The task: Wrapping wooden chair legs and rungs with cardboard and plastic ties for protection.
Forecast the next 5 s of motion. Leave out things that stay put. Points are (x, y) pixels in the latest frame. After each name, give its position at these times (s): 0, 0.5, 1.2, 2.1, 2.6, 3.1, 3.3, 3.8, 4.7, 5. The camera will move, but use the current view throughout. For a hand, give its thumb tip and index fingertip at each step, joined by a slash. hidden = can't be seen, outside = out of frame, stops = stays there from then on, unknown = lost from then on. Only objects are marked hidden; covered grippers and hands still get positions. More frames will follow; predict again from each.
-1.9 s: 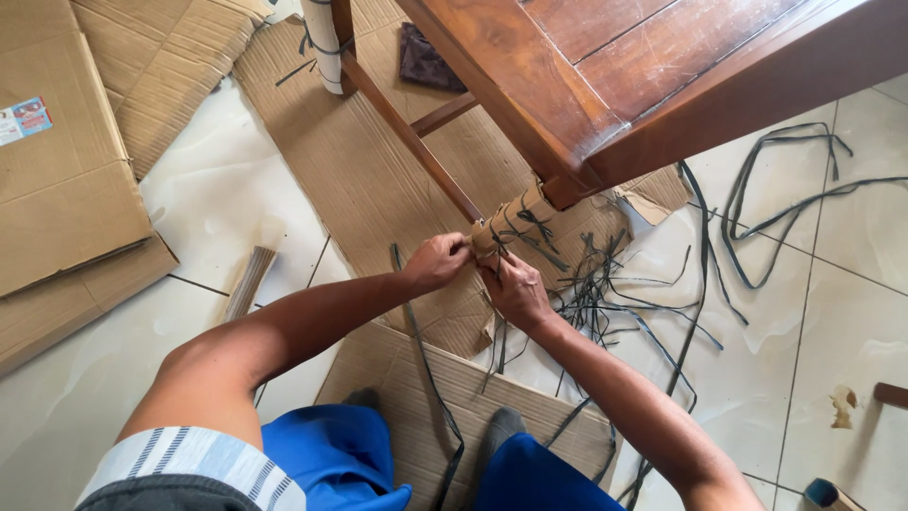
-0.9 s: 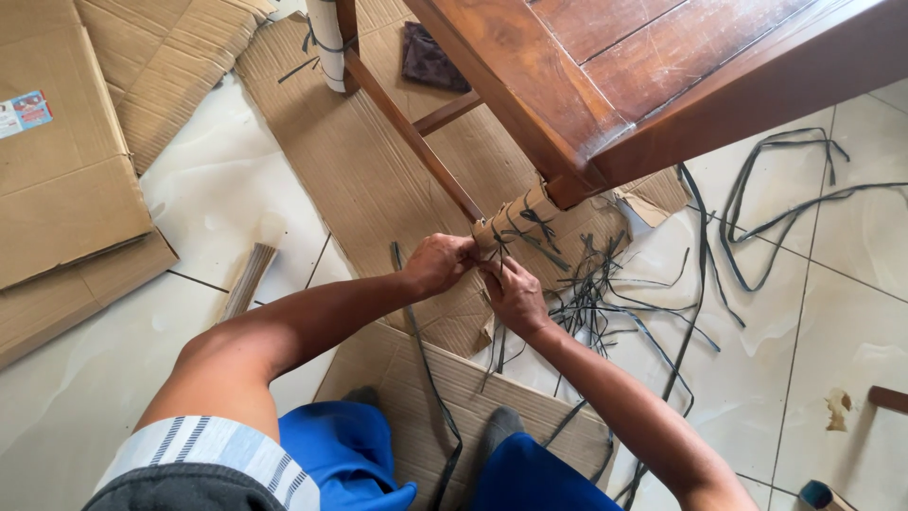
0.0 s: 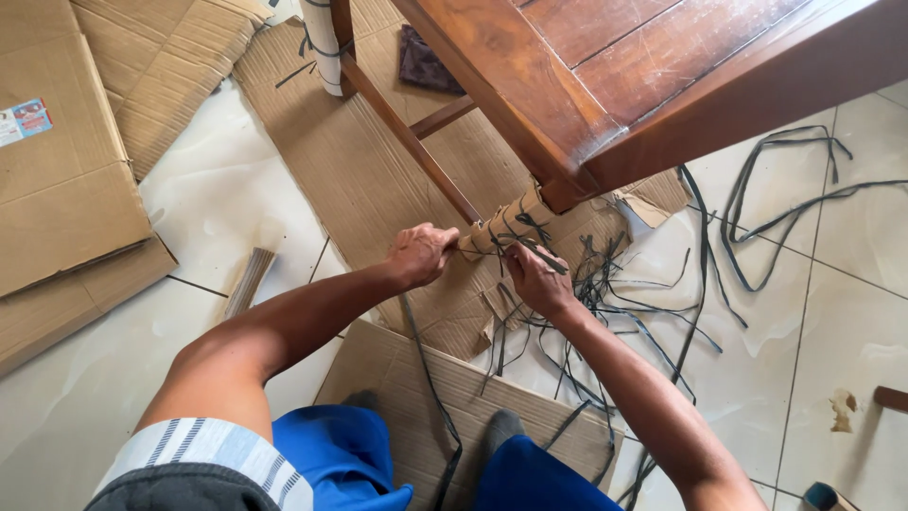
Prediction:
black plastic tie: hidden hidden hidden hidden hidden hidden hidden hidden (588, 242) (572, 267)
left hand: (447, 252)/(449, 250) (452, 253)/(458, 254) (470, 255)/(470, 265) (482, 262)/(485, 271) (480, 273)/(480, 259) (466, 263)/(468, 261) (452, 257)/(460, 251) (454, 261)/(464, 252) (474, 272)/(485, 250) (458, 278)/(478, 256)
right hand: (508, 257)/(510, 254) (511, 271)/(507, 266) (484, 267)/(483, 261) (484, 269)/(486, 266) (485, 272)/(483, 267) (490, 274)/(493, 269) (501, 266)/(505, 264) (520, 258)/(520, 257) (590, 245)/(591, 240) (568, 274)/(563, 260)

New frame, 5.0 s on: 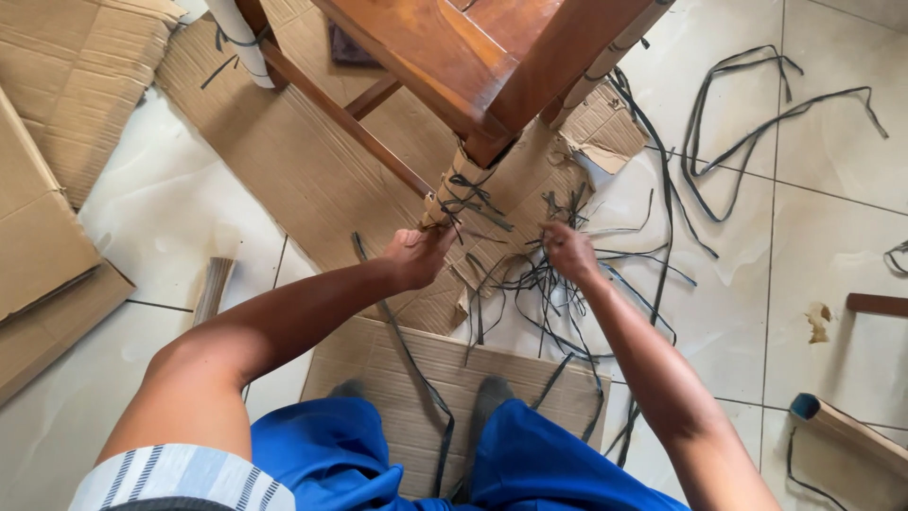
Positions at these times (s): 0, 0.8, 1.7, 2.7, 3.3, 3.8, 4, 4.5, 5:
black plastic tie: (546, 231) (523, 246) (462, 286) (447, 221) (447, 241) (446, 244) (445, 244) (440, 258) (438, 254)
left hand: (431, 262)/(448, 236) (433, 267)/(441, 262) (455, 298)/(457, 305) (429, 208)/(429, 210) (421, 249)/(422, 245) (429, 250)/(429, 248) (426, 252)/(429, 249) (438, 268)/(439, 262) (440, 270)/(437, 266)
right hand: (544, 240)/(537, 226) (527, 235)/(545, 226) (484, 254)/(475, 254) (500, 212)/(507, 212) (481, 250)/(482, 250) (464, 277)/(465, 269) (468, 281)/(465, 272) (448, 292)/(445, 283) (448, 267)/(448, 262)

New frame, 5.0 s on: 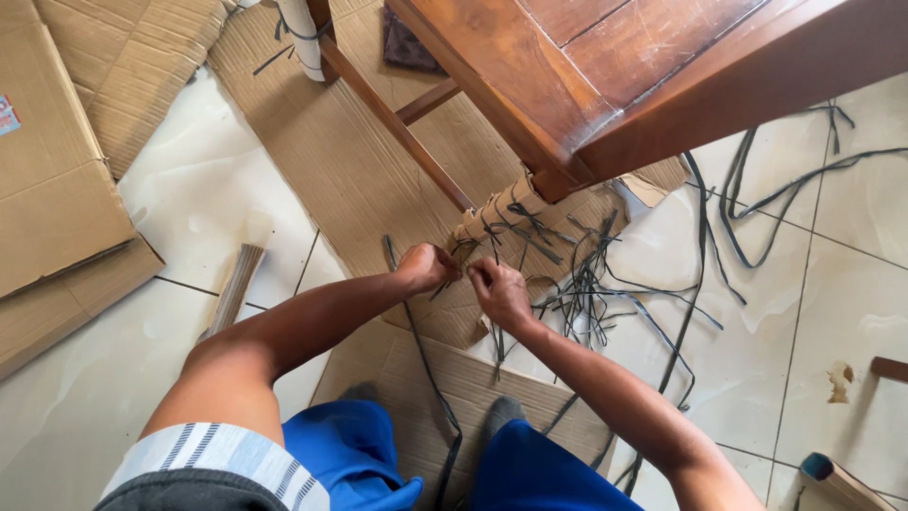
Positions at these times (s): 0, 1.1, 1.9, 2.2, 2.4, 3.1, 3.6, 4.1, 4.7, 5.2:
black plastic tie: (460, 260) (467, 250) (470, 253) (470, 251) (467, 252) (469, 249) stops
left hand: (459, 276)/(456, 272) (447, 237)/(446, 239) (463, 258)/(465, 257) (466, 256)/(468, 253) (461, 263)/(462, 253) (453, 254)/(443, 248) (452, 239)/(439, 231) (452, 262)/(452, 259) (454, 255)/(458, 254) (460, 247)/(460, 247)
right hand: (469, 275)/(469, 269) (466, 265)/(466, 260) (473, 263)/(475, 257) (473, 260)/(473, 254) (474, 263)/(472, 258) (483, 264)/(483, 259) (495, 256)/(504, 257) (479, 267)/(476, 257) (472, 258)/(474, 253) (473, 258)/(469, 257)

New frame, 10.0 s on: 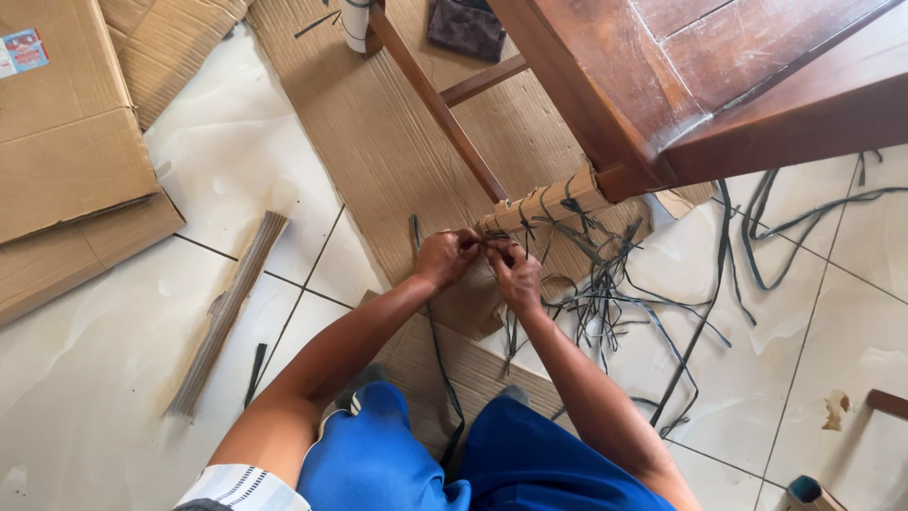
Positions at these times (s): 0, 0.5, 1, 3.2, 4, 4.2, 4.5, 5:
wooden chair: (655, 77) (655, 77) (655, 77) (544, 61) (537, 62) (543, 68) stops
long folded cardboard strip: (230, 314) (230, 314) (230, 314) (230, 314) (230, 314) (173, 376) (175, 385) (335, 347)
left hand: (477, 249)/(479, 243) (471, 232)/(471, 232) (474, 227)/(475, 222) outside (204, 291)/(202, 275) (194, 357)/(186, 339) (205, 351)/(190, 353) (338, 307)/(324, 304)
right hand: (488, 253)/(490, 250) (497, 256)/(498, 259) (494, 270)/(497, 271) (664, 176)/(722, 137) (692, 219)/(714, 221) (630, 225)/(646, 229) (478, 255)/(485, 247) (405, 335)/(396, 318)

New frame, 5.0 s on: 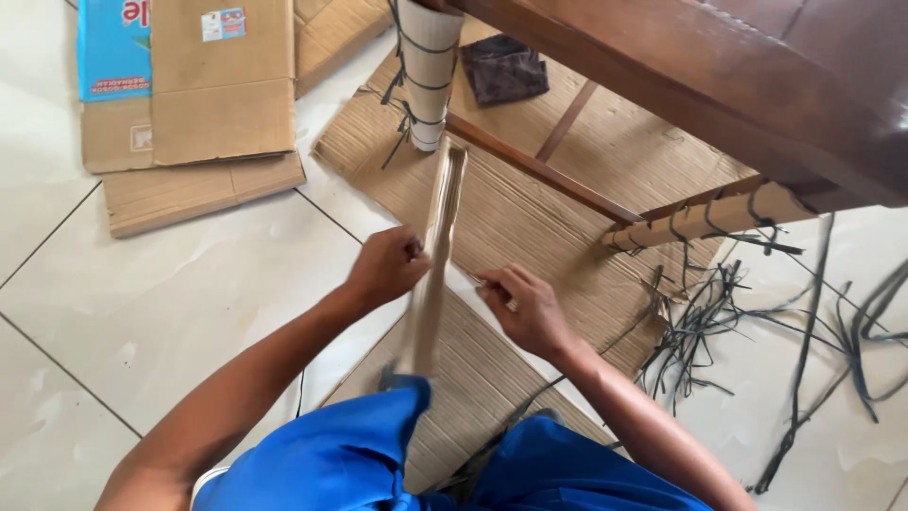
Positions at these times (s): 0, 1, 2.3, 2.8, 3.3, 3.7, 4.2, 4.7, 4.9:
wooden chair: (681, 92) (681, 92) (681, 92) (681, 92) (635, 76) (598, 67) (547, 74) stops
long folded cardboard strip: (433, 263) (565, 174) (558, 160) (557, 163) (552, 170) (549, 178) stops
left hand: (425, 262)/(414, 257) (518, 182)/(537, 165) (546, 138)/(549, 140) (526, 166)/(539, 141) (509, 169)/(511, 148) (498, 177)/(503, 164) (526, 209)/(547, 159) (581, 261)/(599, 253) (581, 276)/(594, 270)
right hand: (482, 292)/(478, 275) (592, 213)/(599, 201) (581, 205)/(602, 162) (580, 209)/(599, 170) (585, 207)/(601, 185) (593, 211)/(600, 195) (593, 284)/(597, 258) (674, 296)/(708, 249) (656, 287)/(682, 248)

